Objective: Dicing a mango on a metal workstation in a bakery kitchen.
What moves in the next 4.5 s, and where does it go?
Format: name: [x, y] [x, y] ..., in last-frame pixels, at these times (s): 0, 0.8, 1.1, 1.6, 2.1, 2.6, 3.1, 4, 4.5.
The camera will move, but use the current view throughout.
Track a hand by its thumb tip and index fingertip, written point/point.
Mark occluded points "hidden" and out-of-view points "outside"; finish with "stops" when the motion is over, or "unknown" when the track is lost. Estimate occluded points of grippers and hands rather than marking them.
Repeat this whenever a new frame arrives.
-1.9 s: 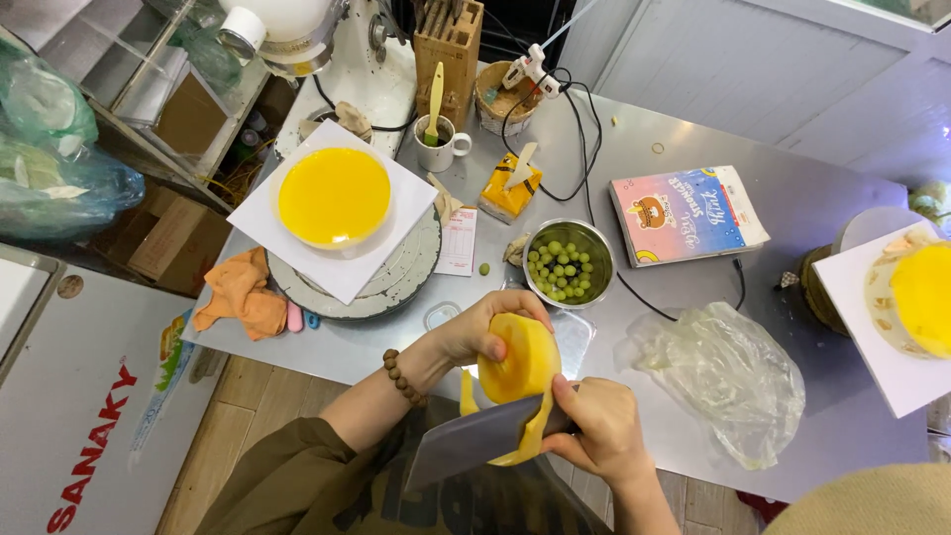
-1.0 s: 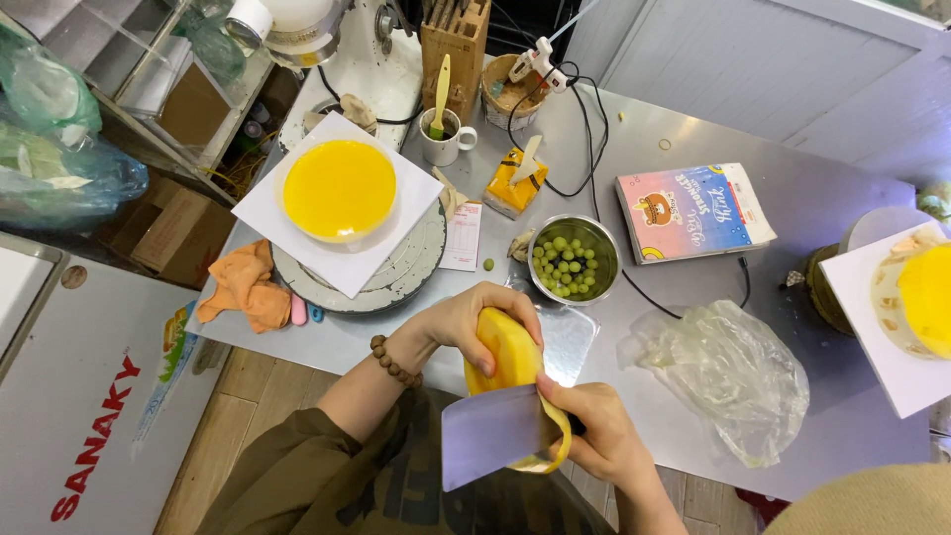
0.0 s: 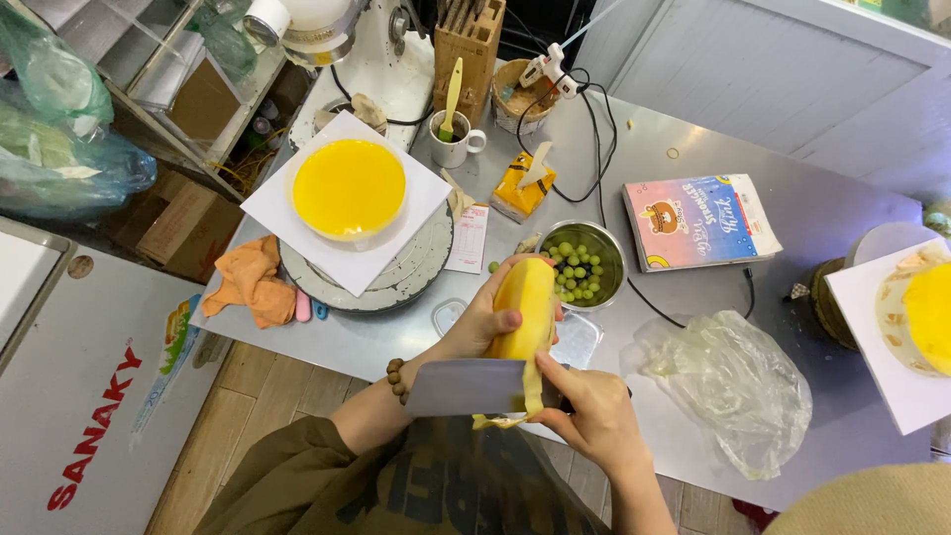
mango: [523, 309] [522, 310] [518, 324] [525, 307] [541, 302] [551, 317] [538, 353] [531, 311] [545, 308]
cleaver knife: [478, 386] [486, 376] [476, 397] [504, 329] [506, 335] [531, 335] [586, 366] [653, 319] [502, 365]
long curled mango peel: [523, 409] [538, 392] [535, 397] [549, 368] [538, 356] [560, 367] [600, 383] [706, 328] [703, 337]
left hand: [521, 323]/[549, 263] [507, 354]/[542, 270] [490, 361]/[547, 294] [534, 327]/[552, 268] [526, 371]/[554, 268] [525, 384]/[560, 284] [505, 394]/[569, 321] [519, 281]/[548, 284] [529, 283]/[550, 273]
right hand: [527, 412]/[541, 352] [521, 415]/[539, 355] [526, 421]/[540, 345] [541, 380]/[549, 331] [535, 378]/[567, 313] [552, 381]/[580, 306] [605, 384]/[596, 345] [654, 377]/[730, 341] [530, 398]/[558, 340]

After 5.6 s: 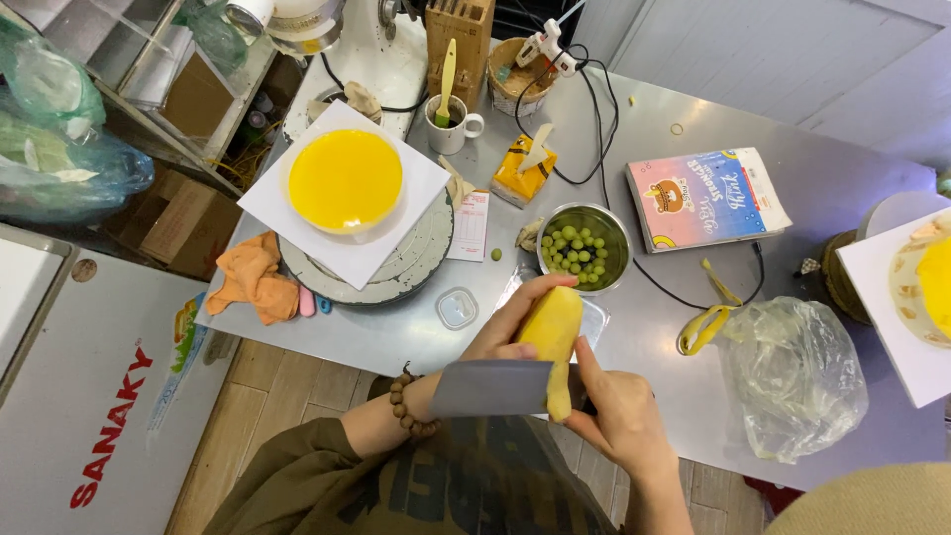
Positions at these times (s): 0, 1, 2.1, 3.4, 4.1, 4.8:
mango: [548, 327] [530, 379] [547, 297] [553, 303] [557, 316] [539, 346]
cleaver knife: [499, 388] [536, 337] [516, 350] [505, 372] [519, 367] [554, 340]
short mango peel: [559, 389] [577, 366] [659, 319] stops
left hand: [533, 358]/[571, 286] [543, 361]/[589, 315] [529, 268]/[557, 259] [534, 330]/[569, 252] [570, 357]/[583, 278] [550, 350]/[589, 292]
right hand: [554, 414]/[577, 339] [576, 384]/[590, 335] [542, 394]/[578, 328] [548, 409]/[579, 332] [555, 402]/[587, 325] [588, 387]/[600, 306]

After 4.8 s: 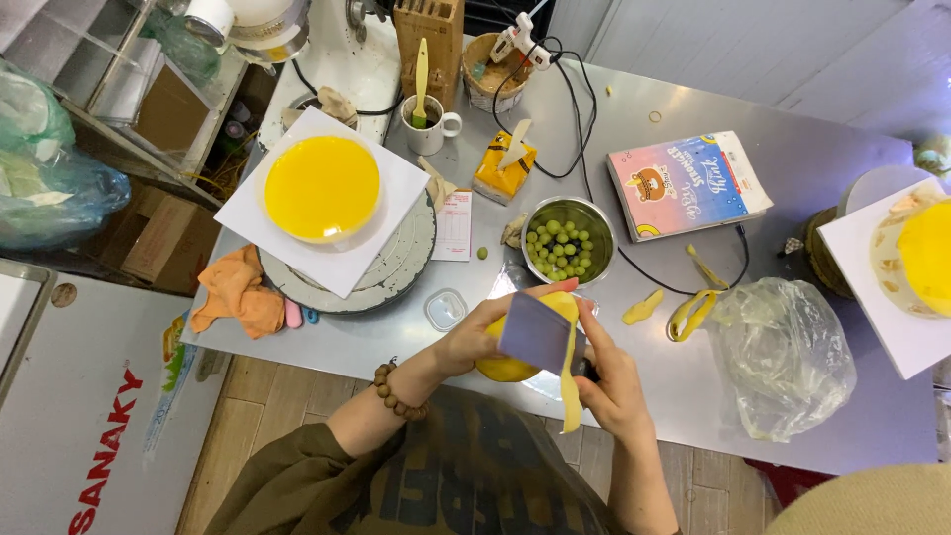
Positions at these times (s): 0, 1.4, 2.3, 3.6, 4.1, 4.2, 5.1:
mango: [523, 342] [538, 288] [547, 286] [520, 357] [514, 296] [516, 294] [531, 295]
cleaver knife: [539, 334] [488, 349] [499, 333] [535, 330] [737, 257] [714, 271] [498, 358]
left hand: [533, 345]/[571, 284] [516, 271]/[549, 235] [522, 295]/[565, 244] [535, 334]/[567, 302] [503, 264]/[540, 246] [505, 262]/[539, 240] [522, 291]/[555, 243]
right hand: [575, 379]/[583, 298] [521, 388]/[563, 318] [545, 370]/[567, 321] [568, 380]/[587, 299] [705, 313]/[743, 275] [681, 328]/[735, 290] [547, 393]/[566, 321]

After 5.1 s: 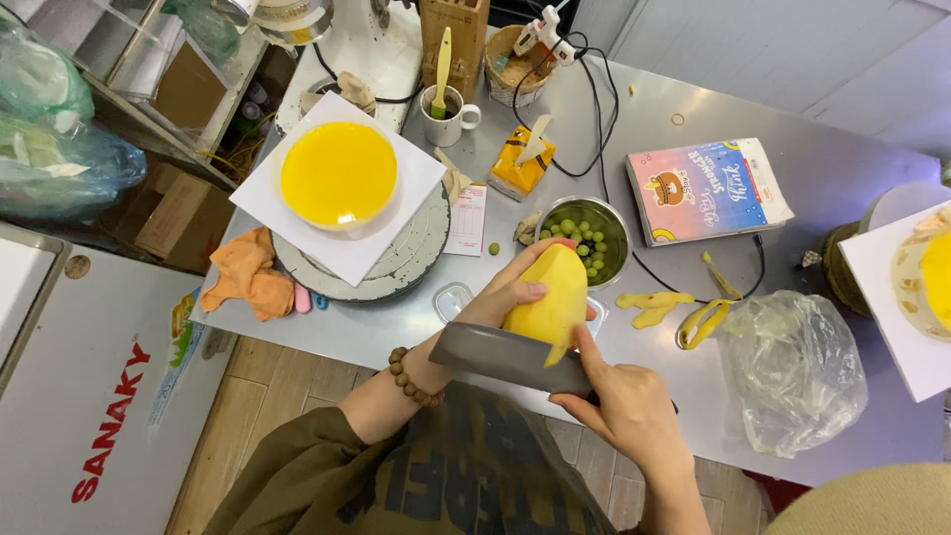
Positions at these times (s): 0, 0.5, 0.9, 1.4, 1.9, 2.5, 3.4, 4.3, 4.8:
mango: [547, 297] [560, 313] [557, 318] [565, 322] [522, 292] [561, 288] [554, 318] [529, 294] [532, 270]
cleaver knife: [508, 358] [517, 381] [514, 383] [536, 354] [768, 286] [552, 349] [529, 340] [650, 320] [506, 336]
left hand: [539, 293]/[573, 246] [551, 358]/[592, 259] [558, 383]/[590, 274] [537, 398]/[587, 297] [519, 288]/[549, 233] [550, 285]/[575, 239] [554, 346]/[583, 291] [517, 259]/[548, 234] [519, 231]/[549, 211]
right hand: [556, 395]/[579, 325] [567, 415]/[593, 345] [565, 414]/[583, 354] [572, 405]/[587, 353] [732, 346]/[745, 319] [581, 391]/[625, 324] [565, 395]/[588, 329] [639, 378]/[688, 315] [530, 380]/[573, 304]

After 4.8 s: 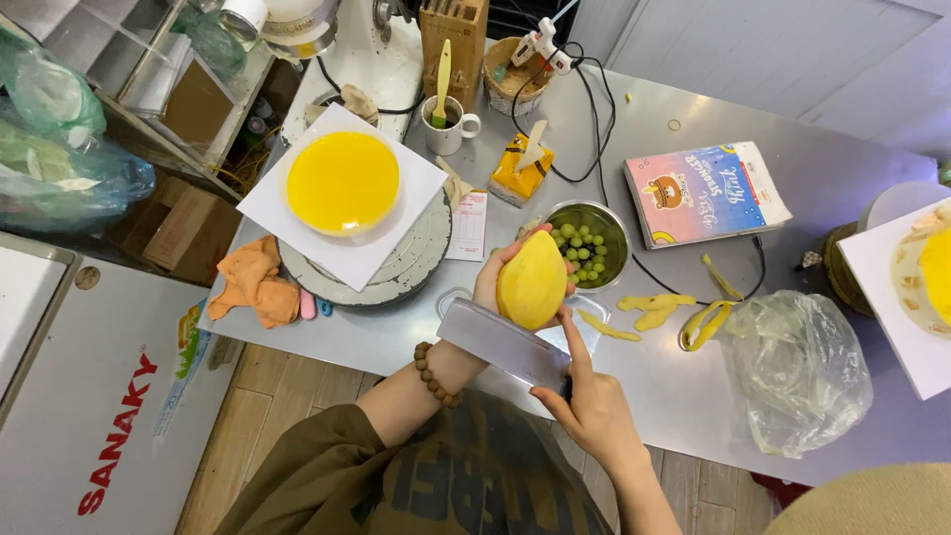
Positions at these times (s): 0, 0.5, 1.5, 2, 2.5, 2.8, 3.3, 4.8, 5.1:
mango: [532, 281] [540, 287] [526, 283] [536, 293] [540, 282] [517, 272] [529, 291] [511, 337] [505, 334]
cleaver knife: [507, 346] [503, 339] [505, 331] [505, 336] [491, 287] [506, 314] [493, 279] [560, 346] [637, 320]
left hand: [519, 243]/[548, 224] [526, 265]/[550, 227] [513, 246]/[547, 227] [525, 253]/[556, 234] [514, 248]/[541, 232] [496, 246]/[515, 222] [508, 248]/[553, 225] [508, 324]/[531, 329] [510, 328]/[528, 318]
right hand: [530, 390]/[573, 314] [527, 380]/[575, 305] [526, 368]/[584, 288] [524, 373]/[579, 292] [518, 337]/[573, 259] [529, 359]/[566, 290] [535, 340]/[558, 288] [555, 362]/[591, 321] [623, 355]/[662, 336]

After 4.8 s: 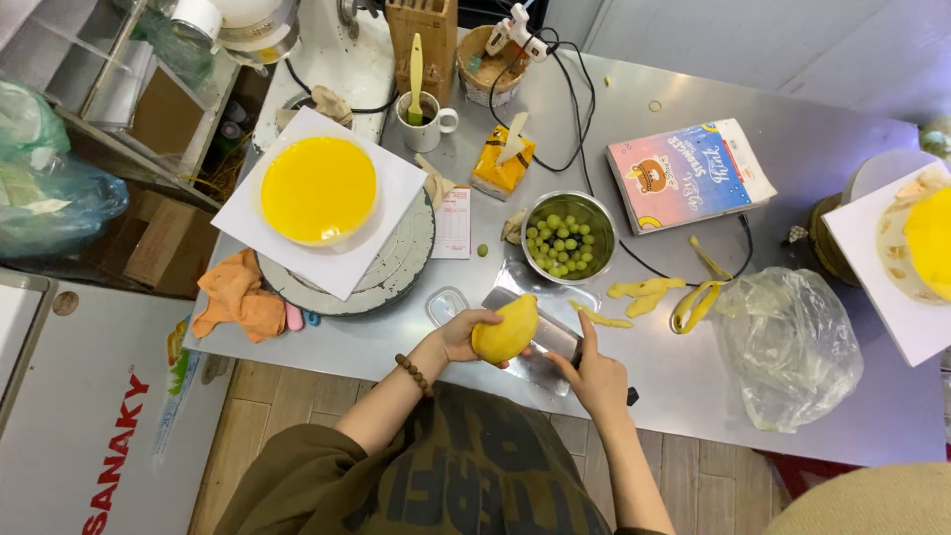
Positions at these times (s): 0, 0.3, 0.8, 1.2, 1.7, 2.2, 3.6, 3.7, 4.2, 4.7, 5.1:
mango: [504, 330] [498, 328] [484, 291] [495, 291] [500, 298] [519, 307] [480, 310] [484, 310] [494, 315] [494, 306] [507, 309]
cleaver knife: [553, 337] [629, 308] [591, 338] [498, 357] [486, 349] [479, 317] [570, 290] [578, 288] [576, 302] [486, 355] [475, 332]
left hand: [500, 317]/[524, 321] [503, 322]/[520, 310] [483, 275]/[496, 275] [500, 275]/[499, 242] [501, 276]/[508, 259] [522, 287]/[528, 270] [478, 285]/[508, 287] [481, 286]/[515, 288] [491, 292]/[526, 283] [495, 273]/[501, 273] [511, 283]/[509, 278]
right hand: [549, 354]/[584, 310] [616, 343]/[655, 323] [583, 369]/[603, 353] [517, 389]/[540, 334] [509, 380]/[534, 319] [505, 356]/[540, 300] [573, 323]/[602, 295] [579, 323]/[618, 296] [567, 338]/[616, 314] [507, 385]/[533, 327] [505, 370]/[535, 314]

